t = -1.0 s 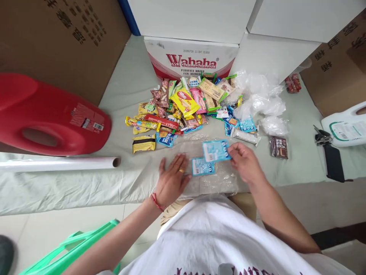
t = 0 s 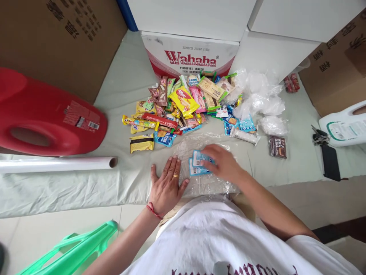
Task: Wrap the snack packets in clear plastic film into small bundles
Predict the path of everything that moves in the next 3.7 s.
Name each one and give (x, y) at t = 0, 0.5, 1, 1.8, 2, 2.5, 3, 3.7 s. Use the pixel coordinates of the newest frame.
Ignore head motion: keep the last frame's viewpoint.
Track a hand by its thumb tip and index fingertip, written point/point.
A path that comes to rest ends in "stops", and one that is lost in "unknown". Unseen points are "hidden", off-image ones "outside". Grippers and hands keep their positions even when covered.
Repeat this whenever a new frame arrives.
light blue snack packet: (247, 124) (250, 122) (246, 121) (201, 164) stops
light blue snack packet: (230, 125) (230, 125) (230, 125) (233, 121) (233, 120) (234, 118) (203, 159) (199, 159)
left hand: (186, 178)/(182, 158) (183, 180)/(176, 159) (183, 178)/(177, 160) (184, 179)/(176, 159) (181, 178)/(174, 159) (178, 174)/(169, 156) (175, 175)/(172, 162) (183, 168)/(180, 160)
right hand: (203, 159)/(202, 150) (229, 131)/(234, 126) (255, 116)/(253, 116) (232, 120)/(232, 119) (232, 121)/(231, 119) (237, 119)/(236, 119) (203, 150)/(198, 151) (222, 186)/(214, 187)

